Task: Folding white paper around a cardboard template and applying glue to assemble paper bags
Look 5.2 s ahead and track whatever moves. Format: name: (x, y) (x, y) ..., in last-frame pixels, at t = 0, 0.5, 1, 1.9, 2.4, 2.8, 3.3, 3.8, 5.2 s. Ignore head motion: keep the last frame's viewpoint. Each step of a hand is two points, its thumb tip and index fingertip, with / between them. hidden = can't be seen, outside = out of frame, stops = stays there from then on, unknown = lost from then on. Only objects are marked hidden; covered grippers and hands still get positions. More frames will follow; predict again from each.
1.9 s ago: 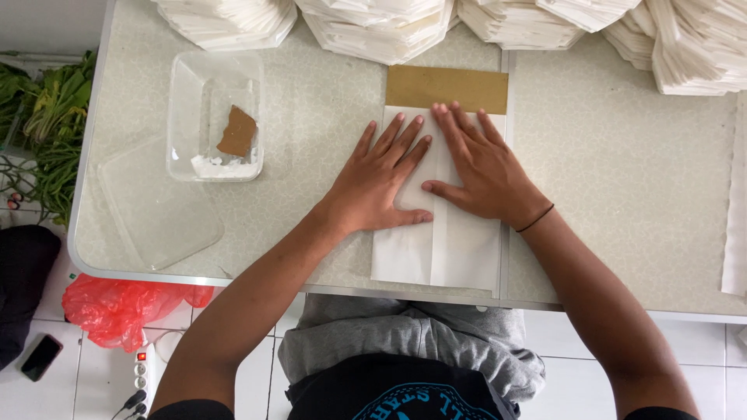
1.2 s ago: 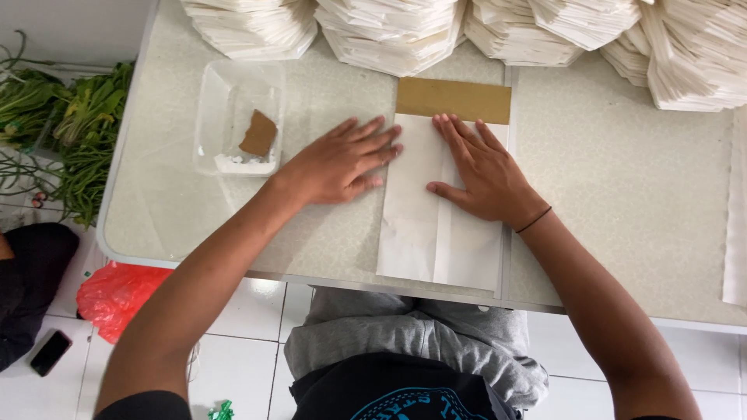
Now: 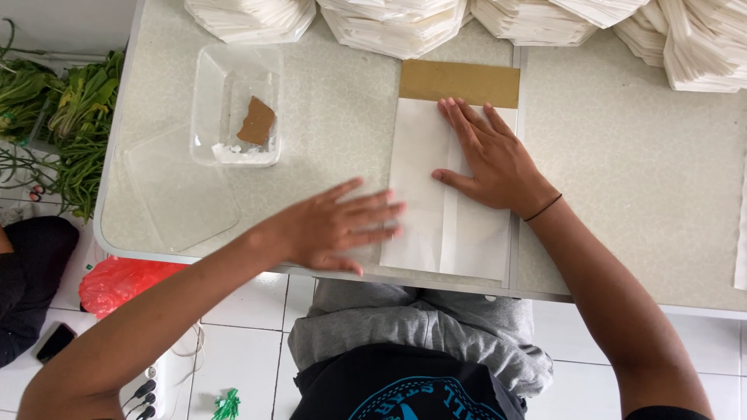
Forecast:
white paper sheet: (451, 190) (450, 189) (450, 187) (450, 188) (452, 187) (449, 184) (453, 183) (457, 190) (476, 188)
left hand: (366, 276)/(404, 235) (400, 254)/(413, 229) (439, 191)/(441, 174) (440, 190)/(440, 174) (444, 187)/(445, 147) (431, 154)/(434, 132) (424, 158)/(428, 138) (429, 172)/(428, 147) (454, 165)/(450, 147)
right hand: (434, 176)/(442, 107) (433, 176)/(444, 105) (453, 147)/(466, 89) (450, 165)/(489, 81) (442, 185)/(489, 93) (421, 255)/(480, 176) (507, 243)/(559, 192) (522, 253)/(527, 191) (229, 188)/(223, 153)

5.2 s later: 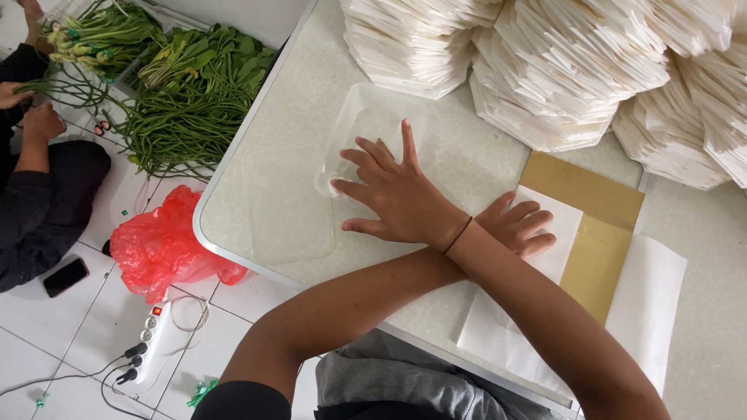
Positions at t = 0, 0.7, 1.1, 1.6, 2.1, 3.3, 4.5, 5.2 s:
left hand: (541, 261)/(542, 242) (541, 262)/(543, 242) (543, 261)/(544, 240) (542, 259)/(543, 240) (471, 174)/(503, 196) (536, 275)/(552, 238) stops
right hand: (340, 227)/(340, 189) (338, 227)/(336, 179) (339, 227)/(343, 182) (338, 228)/(346, 187) (493, 165)/(384, 180) (584, 252)/(582, 218) (618, 249)/(590, 217) (620, 249)/(588, 217)

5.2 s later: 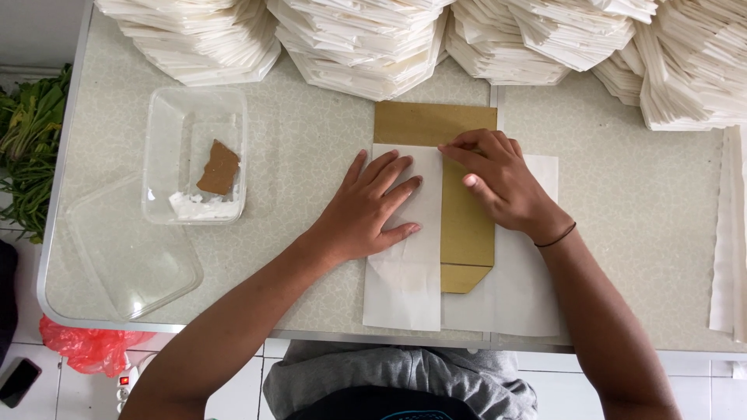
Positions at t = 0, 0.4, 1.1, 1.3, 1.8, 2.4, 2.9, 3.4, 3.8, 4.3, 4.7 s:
right hand: (465, 179)/(442, 153) (468, 184)/(440, 167) (452, 206)/(442, 167) (454, 209)/(439, 181) (461, 198)/(435, 178) (470, 206)/(438, 196) (471, 208)/(441, 200) (454, 225)/(441, 195) (448, 241)/(436, 203) (456, 234)/(436, 207) (462, 230)/(437, 215)

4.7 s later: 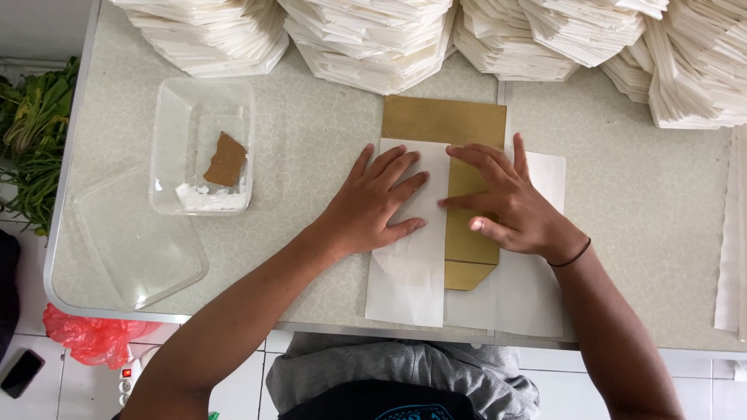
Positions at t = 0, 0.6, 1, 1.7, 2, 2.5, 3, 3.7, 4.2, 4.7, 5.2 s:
left hand: (420, 223)/(426, 178) (420, 223)/(425, 179) (421, 222)/(425, 179) (425, 222)/(431, 175) (422, 220)/(429, 176) (426, 219)/(431, 177) (425, 219)/(428, 179) (425, 218)/(430, 179) (425, 218)/(430, 179) (343, 150)/(373, 142) (422, 222)/(430, 178)
right hand: (468, 224)/(443, 209) (471, 219)/(445, 201) (479, 224)/(441, 202) (416, 240)/(389, 198) (227, 239)/(204, 204) (193, 224)/(189, 197) (195, 222)/(186, 194) (192, 223)/(200, 198) (187, 231)/(197, 196) (299, 134)/(224, 193) (476, 207)/(458, 176)

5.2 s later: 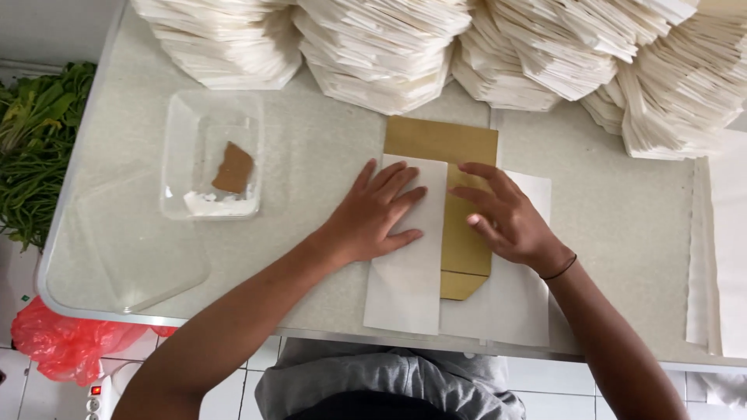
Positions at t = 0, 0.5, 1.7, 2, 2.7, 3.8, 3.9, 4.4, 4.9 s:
right hand: (469, 220)/(451, 191) (460, 239)/(443, 209) (469, 239)/(442, 216) (470, 256)/(438, 235) (457, 271)/(442, 241) (468, 266)/(439, 249) (471, 260)/(440, 239) stops

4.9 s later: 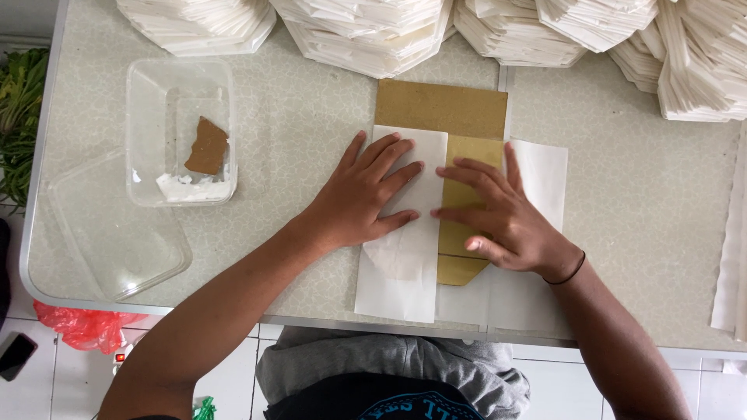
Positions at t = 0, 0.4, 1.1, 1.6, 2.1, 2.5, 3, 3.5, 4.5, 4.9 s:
right hand: (465, 249)/(436, 225) (462, 261)/(438, 238) (463, 255)/(438, 227) (464, 253)/(440, 225) (452, 261)/(442, 220) (443, 287)/(438, 241) (464, 274)/(439, 243) (448, 215)/(438, 180) (178, 215)/(182, 186) (174, 216)/(170, 185)

